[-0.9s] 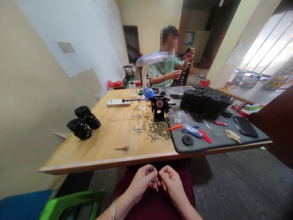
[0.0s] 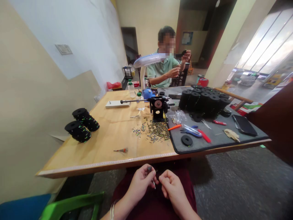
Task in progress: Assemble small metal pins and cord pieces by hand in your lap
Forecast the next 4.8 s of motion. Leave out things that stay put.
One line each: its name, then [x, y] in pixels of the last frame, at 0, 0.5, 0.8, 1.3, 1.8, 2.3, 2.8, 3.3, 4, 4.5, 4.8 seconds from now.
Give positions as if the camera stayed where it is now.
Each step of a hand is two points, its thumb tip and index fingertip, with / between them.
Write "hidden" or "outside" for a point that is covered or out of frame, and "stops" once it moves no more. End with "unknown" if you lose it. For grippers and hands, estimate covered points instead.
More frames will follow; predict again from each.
gray pin bundle with white stem: [151, 174] [152, 174] [152, 174] [150, 175] [148, 173] [143, 165] [150, 174] [147, 168] [146, 171] [143, 154] [141, 151]
left hand: [158, 170]/[154, 174] [160, 175]/[157, 179] [160, 175]/[157, 178] [158, 179]/[157, 180] [156, 173]/[156, 175] [149, 163]/[150, 164] [160, 174]/[159, 175] [159, 168]/[155, 173] [157, 170]/[156, 175] [147, 154]/[147, 157] [146, 145]/[146, 142]
right hand: [159, 174]/[162, 182] [159, 171]/[160, 176] [162, 169]/[163, 176] [163, 170]/[164, 177] [156, 180]/[160, 184] [161, 183]/[164, 185] [160, 175]/[163, 182] [173, 168]/[169, 166] [155, 171]/[154, 172] [162, 169]/[165, 176] [167, 167]/[169, 173]

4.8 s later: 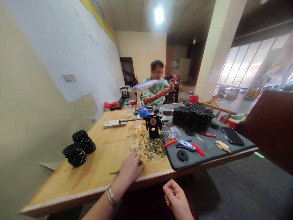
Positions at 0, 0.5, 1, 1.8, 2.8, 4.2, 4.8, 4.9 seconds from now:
left hand: [143, 163]/[142, 160] [158, 154]/[158, 155] [159, 169]/[159, 171] [154, 183]/[156, 188] [157, 187]/[158, 188] [138, 174]/[136, 177] [148, 175]/[146, 181] [150, 178]/[148, 185]
right hand: [164, 184]/[167, 192] [169, 185]/[171, 193] [167, 186]/[168, 194] [154, 192]/[157, 203] [156, 188]/[157, 196] [164, 185]/[161, 186] [169, 183]/[164, 179] [171, 182]/[166, 177]

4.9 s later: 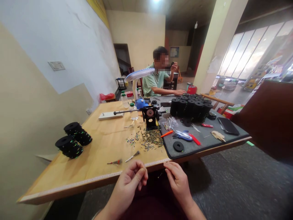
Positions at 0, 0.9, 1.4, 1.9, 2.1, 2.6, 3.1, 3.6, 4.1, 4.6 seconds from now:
gray pin bundle with white stem: [134, 156] [134, 156] [134, 156] [139, 157] [144, 175] [150, 190] [151, 192] [146, 187] [150, 188] [146, 187]
thin cord with small beads: [161, 174] [163, 177] [167, 177] [167, 174] [167, 173] [166, 174] [166, 175] [168, 176] [169, 175] [165, 175]
left hand: [146, 168]/[145, 174] [147, 183]/[147, 190] [132, 160]/[133, 157] [137, 158]/[139, 161] [146, 172]/[144, 175] [155, 187]/[149, 191] [156, 191]/[148, 193] [151, 193]/[149, 192] [156, 187]/[152, 188] [152, 183]/[148, 186]
right hand: [168, 170]/[163, 166] [150, 190]/[149, 195] [154, 194]/[156, 200] [156, 186]/[159, 193] [160, 180]/[162, 187] [155, 183]/[158, 190] [152, 184]/[156, 192] [149, 190]/[148, 192] [152, 182]/[155, 189] [152, 182]/[155, 188]

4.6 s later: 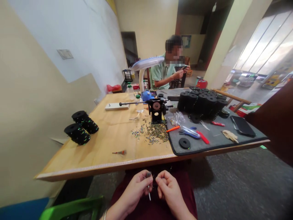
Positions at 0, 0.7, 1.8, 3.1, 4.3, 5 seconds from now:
gray pin bundle with white stem: [149, 180] [147, 177] [148, 180] [139, 172] [143, 176] [152, 180]
thin cord with small beads: [169, 171] [168, 173] [156, 180] hidden hidden hidden
left hand: [155, 177]/[152, 180] [153, 175]/[150, 176] [157, 183]/[153, 180] [147, 167]/[147, 169] [154, 177]/[152, 180] [157, 178]/[151, 179]
right hand: [155, 176]/[158, 182] [150, 181]/[155, 189] [158, 172]/[160, 181] [160, 183]/[163, 185] [153, 180]/[155, 186] [157, 174]/[159, 180]

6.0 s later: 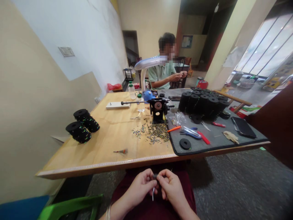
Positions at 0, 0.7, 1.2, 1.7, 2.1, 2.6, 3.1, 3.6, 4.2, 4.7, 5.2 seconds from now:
gray pin bundle with white stem: [154, 182] [154, 180] [149, 178] [149, 175] [150, 177] [152, 180] [153, 181] [153, 181] [152, 178] [149, 174] [144, 170]
left hand: [160, 181]/[154, 182] [159, 179]/[154, 180] [157, 176]/[154, 179] [153, 175]/[153, 178] [153, 176]/[154, 179] [151, 180]/[155, 182] [152, 181]/[156, 183] [154, 182]/[157, 185] [154, 182]/[157, 185] [154, 175]/[156, 177] [149, 173]/[151, 174]
right hand: [157, 174]/[158, 180] [157, 174]/[159, 180] [156, 176]/[158, 184] [153, 182]/[157, 188] [153, 182]/[157, 189] [156, 178]/[158, 185] [158, 175]/[159, 181] [163, 171]/[164, 177] [162, 170]/[163, 178] [154, 181]/[159, 187] [162, 178]/[165, 183]

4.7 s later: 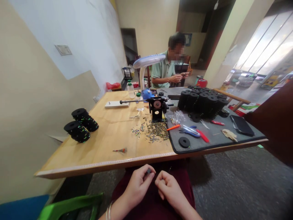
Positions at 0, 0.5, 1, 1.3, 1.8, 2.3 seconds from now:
gray pin bundle with white stem: [149, 172] [143, 169] [146, 169] [151, 167] [145, 153] [143, 146]
left hand: [153, 173]/[155, 175] [149, 171]/[150, 172] [156, 171]/[154, 176] [158, 166]/[157, 173] [156, 152]/[154, 158] [147, 150]/[149, 147]
right hand: [154, 179]/[159, 185] [161, 176]/[164, 181] [160, 174]/[159, 180] [159, 170]/[158, 169] [172, 155]/[175, 160] [179, 158]/[181, 162]

